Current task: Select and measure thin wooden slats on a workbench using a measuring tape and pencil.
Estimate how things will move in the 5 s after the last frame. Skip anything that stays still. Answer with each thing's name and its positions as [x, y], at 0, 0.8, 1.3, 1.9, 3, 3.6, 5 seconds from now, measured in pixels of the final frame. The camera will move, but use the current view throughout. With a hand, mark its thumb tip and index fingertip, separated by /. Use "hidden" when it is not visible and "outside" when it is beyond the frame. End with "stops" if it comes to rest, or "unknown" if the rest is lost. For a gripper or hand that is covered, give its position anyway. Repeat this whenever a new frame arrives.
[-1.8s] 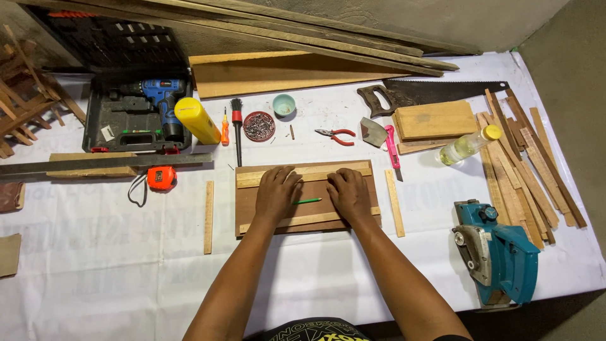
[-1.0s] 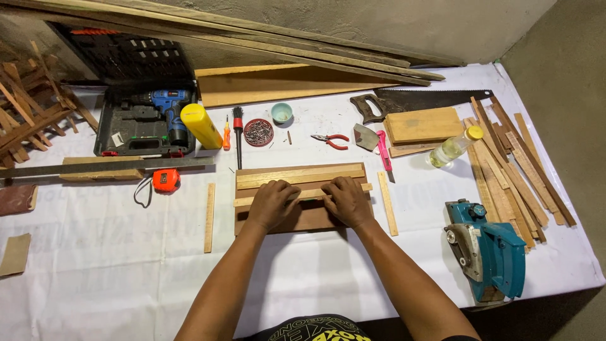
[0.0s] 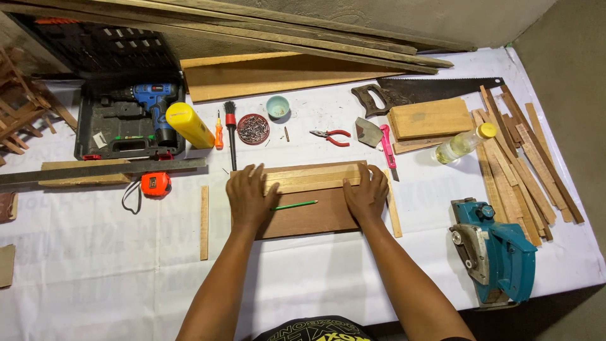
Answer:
orange tape measure: [155, 184] [155, 184] [155, 184] [155, 184] [155, 184] [163, 189] [289, 225]
thin light wooden slat: [303, 187] [300, 200] [302, 218] stops
thin light wooden slat: [303, 179] [301, 192] stops
left hand: [277, 186]/[260, 166] [231, 207]/[222, 196] [253, 221]/[248, 212] [280, 224]/[277, 214] [173, 209]/[165, 195] [175, 201]/[157, 182] [300, 229]/[295, 224]
right hand: [343, 183]/[356, 165] [360, 194]/[365, 184] [348, 209]/[353, 201] [313, 220]/[317, 211] [180, 212]/[182, 201] [169, 199]/[170, 185] [314, 220]/[317, 222]

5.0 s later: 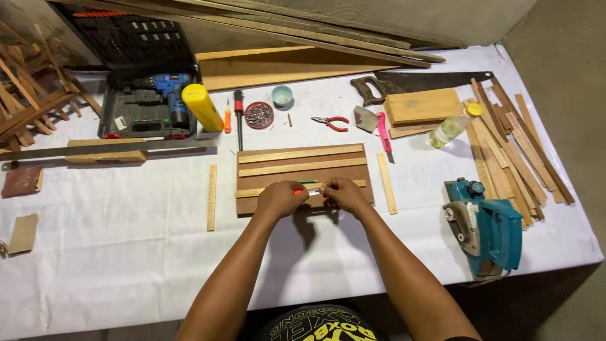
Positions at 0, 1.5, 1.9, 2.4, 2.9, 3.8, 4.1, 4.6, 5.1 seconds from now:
orange tape measure: [297, 193] [310, 184] [311, 185] [312, 185] [308, 185] [256, 187] [254, 186] [254, 185] [224, 190]
left hand: [307, 195]/[303, 194] [314, 186]/[307, 187] [314, 185]/[307, 189] [318, 186]/[310, 188] [323, 189]/[310, 191] [263, 189]/[259, 191] [262, 188]/[259, 191] [266, 187]/[261, 187] [240, 196]/[234, 195]
right hand: [321, 190]/[323, 194] [369, 180]/[373, 181] [370, 180]/[373, 182] [364, 183]/[366, 175] [341, 198]/[335, 184] [333, 193]/[333, 180] [324, 195]/[323, 181] [275, 200]/[272, 188] [274, 197]/[274, 187]

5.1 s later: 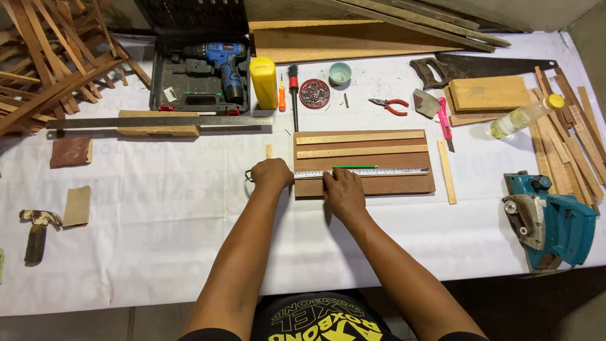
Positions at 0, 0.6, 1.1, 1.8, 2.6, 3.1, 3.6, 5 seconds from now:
orange tape measure: [274, 175] [275, 175] [248, 179] [237, 179] [239, 189] [238, 191] [235, 191] [237, 196]
left hand: [287, 182]/[279, 180] [287, 179]/[281, 176] [268, 179]/[258, 182] [256, 180]/[242, 191] [287, 175]/[290, 175] [289, 174]/[288, 172] [299, 173]/[295, 166] [337, 167]/[334, 165]
right hand: [327, 185]/[326, 175] [306, 192]/[304, 177] [303, 192]/[301, 176] [304, 192]/[299, 177] [303, 192]/[300, 177] [302, 194]/[299, 178] [316, 177]/[317, 167] [358, 168]/[358, 162]

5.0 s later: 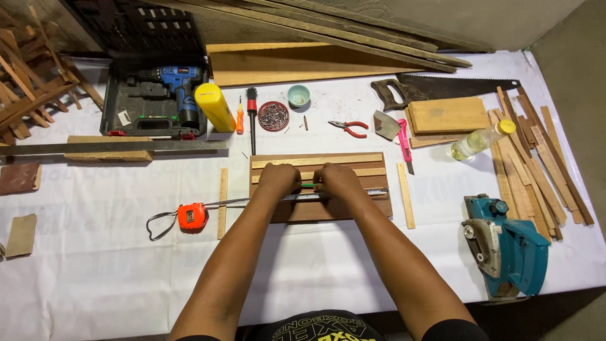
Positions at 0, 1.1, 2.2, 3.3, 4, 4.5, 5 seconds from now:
orange tape measure: [192, 216] [204, 213] [205, 212] [197, 215] stops
green pencil: [309, 185] [391, 176] [391, 177] [377, 174] [373, 173] [377, 186] [358, 203]
left hand: [298, 185]/[295, 183] [369, 185]/[368, 184] [351, 193]/[348, 191] [340, 197]/[343, 192] [338, 197]/[348, 187] [337, 198]/[346, 189] [336, 210]/[333, 189]
right hand: [317, 187]/[317, 181] [386, 186]/[389, 189] [387, 184]/[391, 187] [359, 177]/[358, 181] [357, 179]/[358, 183] [362, 181]/[361, 180] [353, 192]/[354, 189]

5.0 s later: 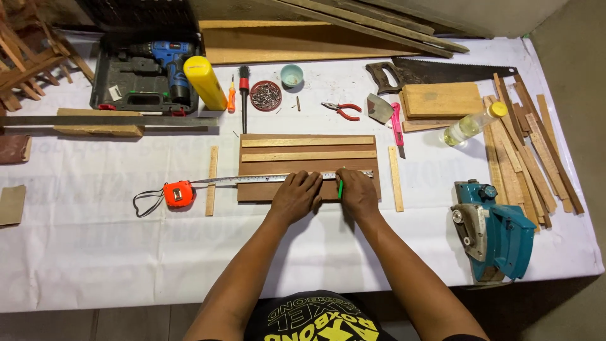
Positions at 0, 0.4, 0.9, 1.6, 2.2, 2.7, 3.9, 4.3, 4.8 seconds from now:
green pencil: [340, 188] [342, 190] [340, 189] [346, 185] [327, 163] [323, 160] [310, 182] [306, 179] [297, 160]
left hand: [320, 195]/[319, 174] [293, 200]/[288, 173] [291, 197]/[295, 176] [287, 198]/[302, 176] [291, 198]/[301, 176] [292, 199]/[301, 176] [267, 207]/[263, 175] [271, 210]/[267, 175] [272, 206]/[269, 174]
right hand: [338, 177]/[339, 175] [339, 177]/[341, 176] [337, 175]/[339, 174] [340, 174]/[342, 172] [314, 165]/[316, 169] [310, 165]/[316, 174] [307, 179]/[305, 170] [301, 175]/[301, 168] [282, 161]/[281, 165]

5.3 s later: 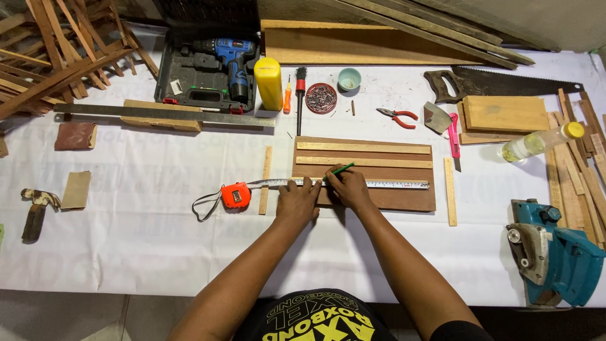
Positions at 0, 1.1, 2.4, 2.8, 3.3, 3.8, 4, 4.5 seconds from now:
green pencil: [340, 170] [327, 175] [237, 178] [238, 176] [227, 175] stops
left hand: [316, 212]/[317, 181] [305, 204]/[304, 182] [218, 182]/[220, 177] [222, 190]/[219, 178] [245, 214]/[244, 186] [253, 201]/[253, 186] [256, 197]/[251, 188] [252, 203]/[246, 182]
right hand: [327, 172]/[329, 179] [324, 186]/[329, 187] [241, 182]/[240, 177] [236, 180]/[238, 175] [259, 195]/[259, 189] stops

